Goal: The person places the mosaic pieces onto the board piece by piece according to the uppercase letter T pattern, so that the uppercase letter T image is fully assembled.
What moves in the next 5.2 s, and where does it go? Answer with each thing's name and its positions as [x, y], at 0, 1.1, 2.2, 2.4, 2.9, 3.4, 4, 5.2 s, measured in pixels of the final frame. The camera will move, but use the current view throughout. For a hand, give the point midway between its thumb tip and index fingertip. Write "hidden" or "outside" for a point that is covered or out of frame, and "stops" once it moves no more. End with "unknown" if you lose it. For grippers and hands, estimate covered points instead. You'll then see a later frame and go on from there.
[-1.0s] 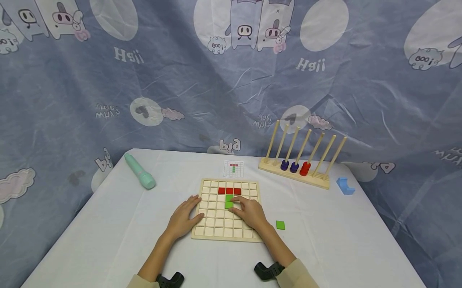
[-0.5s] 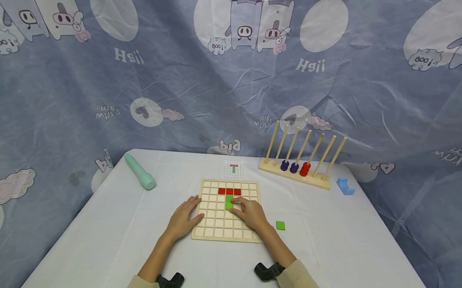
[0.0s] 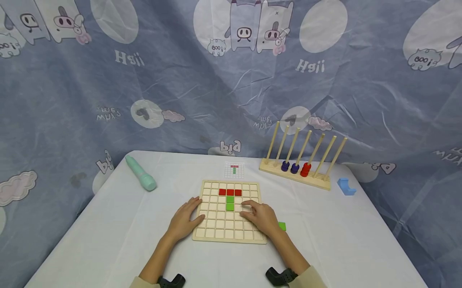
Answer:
green square mosaic tile: [282, 226] [282, 226] [281, 226] [281, 226] [281, 223] [267, 217] [243, 215] [230, 215]
right hand: [246, 209] [287, 227] [288, 227] [287, 227] [287, 225] [273, 218] [248, 216] [235, 216]

